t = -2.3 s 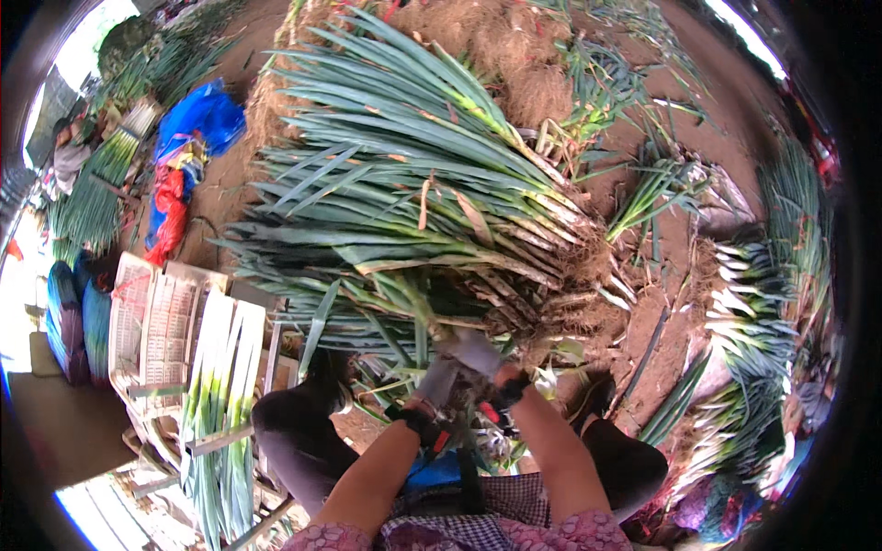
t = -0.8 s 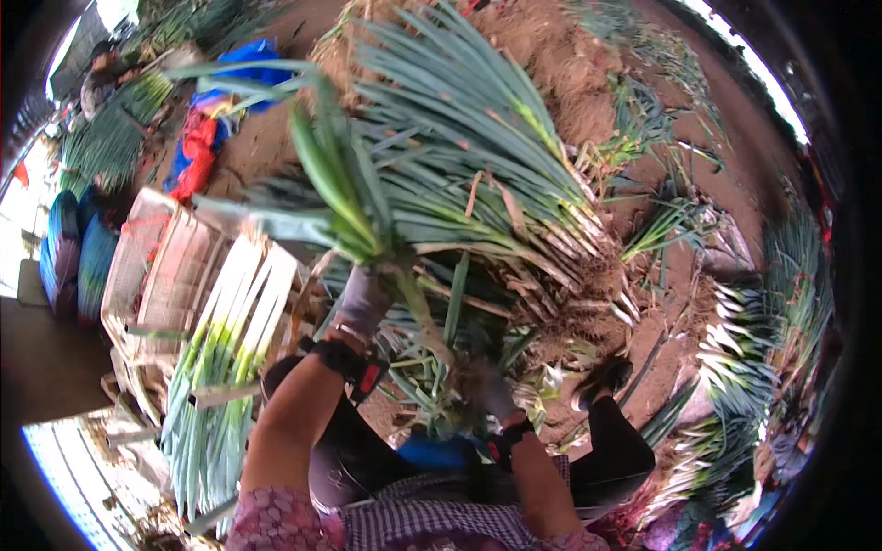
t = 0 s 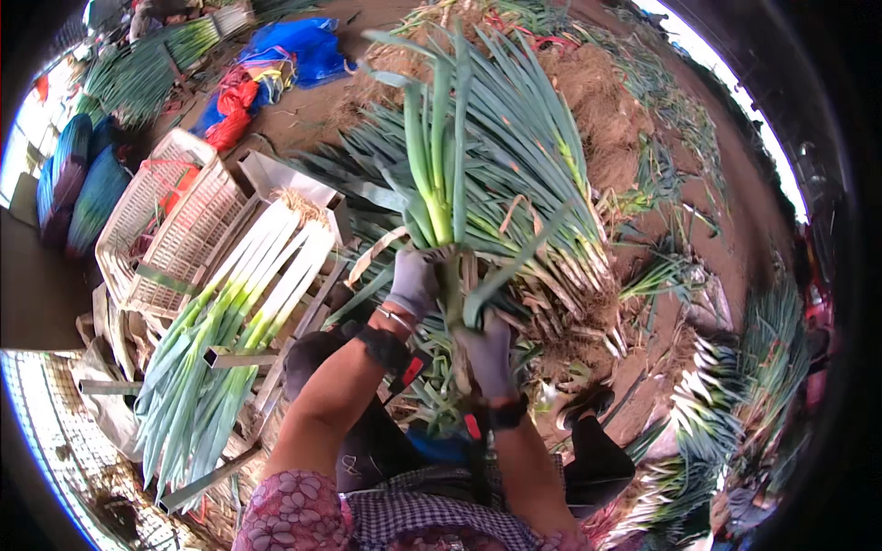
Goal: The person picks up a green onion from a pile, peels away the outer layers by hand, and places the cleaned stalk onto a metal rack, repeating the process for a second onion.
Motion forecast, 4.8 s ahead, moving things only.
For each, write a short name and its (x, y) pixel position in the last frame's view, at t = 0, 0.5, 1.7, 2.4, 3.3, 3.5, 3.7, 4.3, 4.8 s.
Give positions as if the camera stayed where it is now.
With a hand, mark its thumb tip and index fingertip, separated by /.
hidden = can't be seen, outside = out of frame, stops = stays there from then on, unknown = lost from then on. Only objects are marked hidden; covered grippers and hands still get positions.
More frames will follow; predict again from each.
green onion: (444, 237) (488, 244) (454, 232) (403, 203) (454, 232) (452, 232) (458, 232) (418, 212) (453, 219)
left hand: (451, 247)/(452, 241) (470, 277)/(479, 268) (459, 236)/(461, 233) (404, 192)/(412, 188) (472, 247)/(466, 239) (472, 246)/(460, 231) (477, 249)/(472, 244) (428, 195)/(426, 192) (457, 210)/(463, 215)
right hand: (454, 328)/(466, 308) (485, 294)/(507, 270) (488, 356)/(495, 352) (464, 376)/(465, 361) (465, 287)/(477, 276) (462, 294)/(469, 285) (481, 283)/(485, 278) (498, 374)/(497, 362) (487, 346)/(493, 342)

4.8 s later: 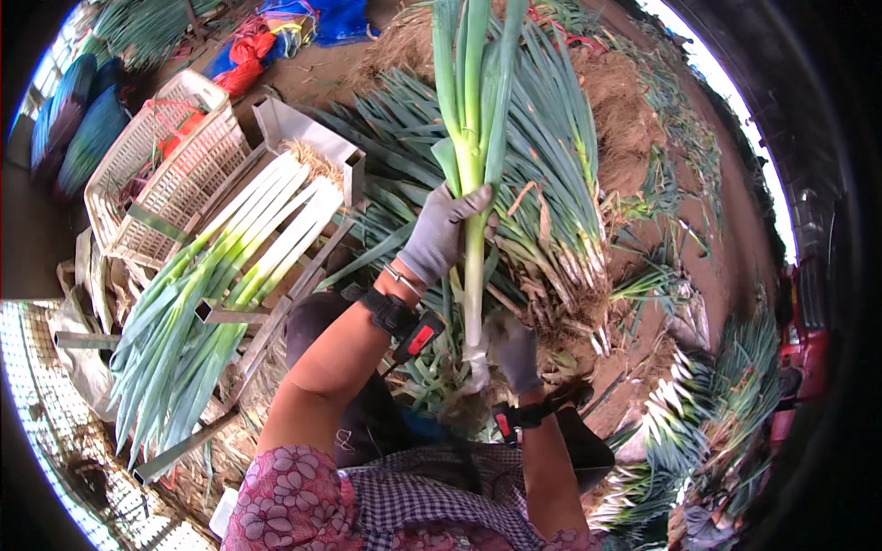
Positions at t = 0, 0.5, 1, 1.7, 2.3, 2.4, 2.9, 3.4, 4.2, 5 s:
green onion: (473, 193) (481, 188) (478, 194) (486, 199) (438, 187) (410, 169) (442, 189) (411, 171) (511, 266) (219, 103)
left hand: (488, 183)/(489, 189) (497, 202)/(496, 197) (499, 197)/(479, 184) (502, 198)/(487, 182) (460, 195)/(458, 201) (432, 170)/(431, 176) (453, 182)/(454, 187) (446, 170)/(445, 179) (548, 292)/(546, 291) (98, 150)/(112, 116)
right hand: (485, 326)/(490, 322) (497, 284)/(520, 265) (494, 271)/(512, 266) (474, 336)/(488, 331) (506, 399)/(514, 406) (507, 420)/(511, 423) (495, 320)/(497, 302) (504, 371)/(519, 351) (554, 346)/(570, 330) (660, 306)/(648, 283)

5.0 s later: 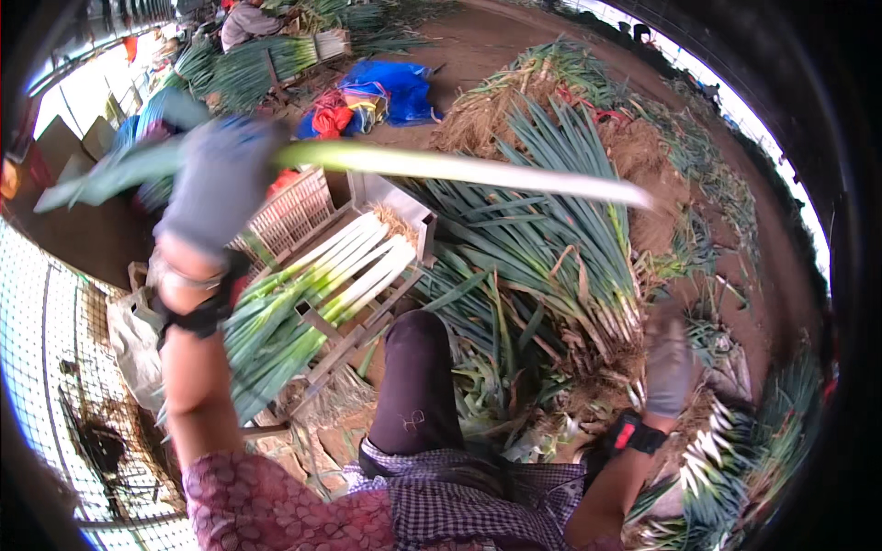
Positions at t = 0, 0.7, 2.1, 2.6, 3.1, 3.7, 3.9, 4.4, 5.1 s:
green onion: (358, 158) (310, 280) hidden hidden hidden hidden hidden hidden hidden
green onion: hidden hidden (544, 288) (525, 265) (460, 253) (453, 241) (440, 231) (475, 211) (484, 218)
left hand: (272, 163)/(287, 146) (264, 290)/(266, 281) (556, 299)/(556, 302) (538, 264)/(543, 275) (494, 246)/(501, 264) (492, 224)/(499, 242) (492, 211)/(500, 230) (470, 200)/(486, 220) (484, 209)/(496, 228)
right hand: (670, 322)/(660, 307) (593, 390)/(595, 383) (564, 344)/(559, 343) (525, 384)/(524, 382) (510, 373)/(511, 384) (538, 421)/(544, 428) (565, 415)/(572, 415) (572, 321)/(572, 312) (489, 321)/(495, 309)

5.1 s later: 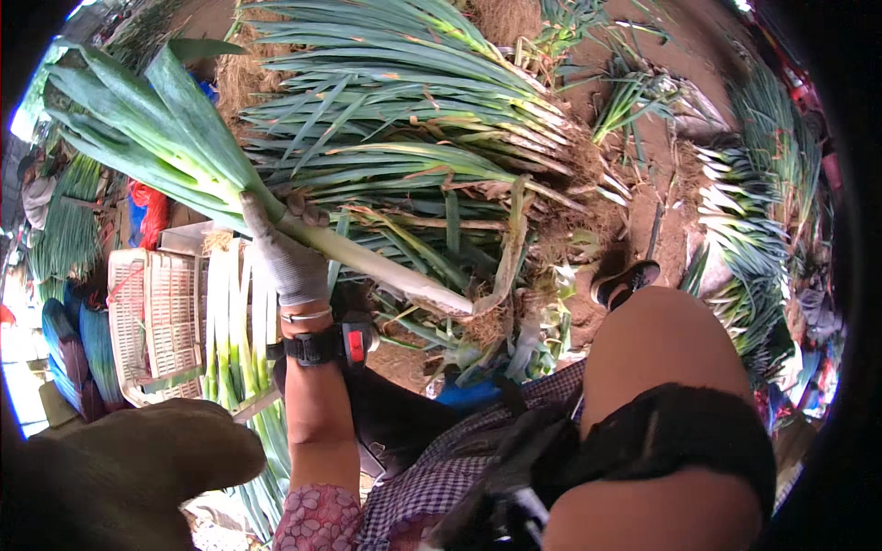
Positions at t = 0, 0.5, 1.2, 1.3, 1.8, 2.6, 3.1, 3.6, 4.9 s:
green onion: (255, 204) (264, 211) (239, 223) (234, 208) (320, 187) (350, 176) (370, 190) (297, 196) (276, 203)
left hand: (243, 198)/(281, 196) (252, 201)/(292, 197) (225, 204)/(265, 197) (211, 207)/(248, 196) (294, 185)/(326, 158) (317, 191)/(341, 161) (347, 186)/(354, 172) (256, 188)/(301, 161) (265, 195)/(290, 190)
right hand: (301, 415)/(293, 397) (273, 419)/(259, 401) (494, 315)/(491, 288) (534, 312)/(533, 298) (389, 268)/(389, 228) (397, 226)/(396, 210) (429, 255)/(432, 233) (483, 277)/(483, 256) (438, 258)/(443, 246)

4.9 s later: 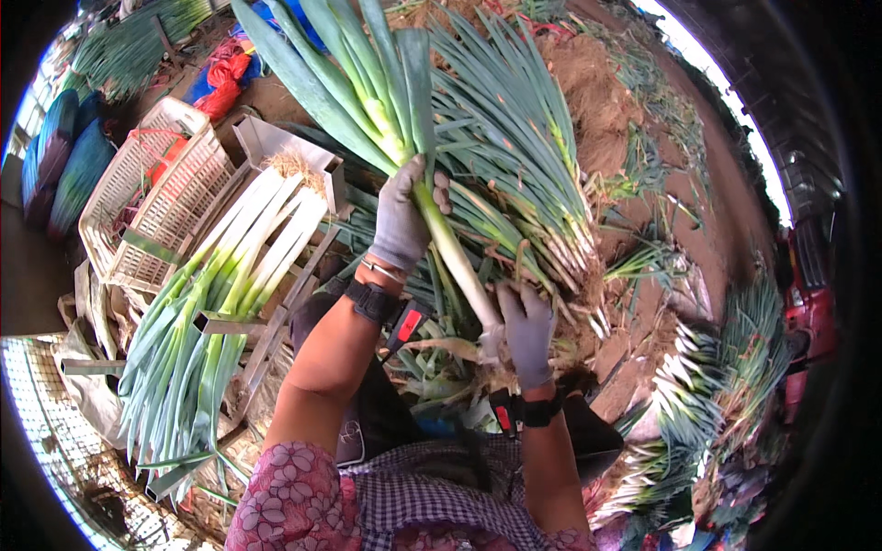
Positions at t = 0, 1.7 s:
left hand: (414, 161)/(431, 172) (438, 161)/(442, 164)
right hand: (497, 291)/(501, 285) (483, 323)/(497, 312)

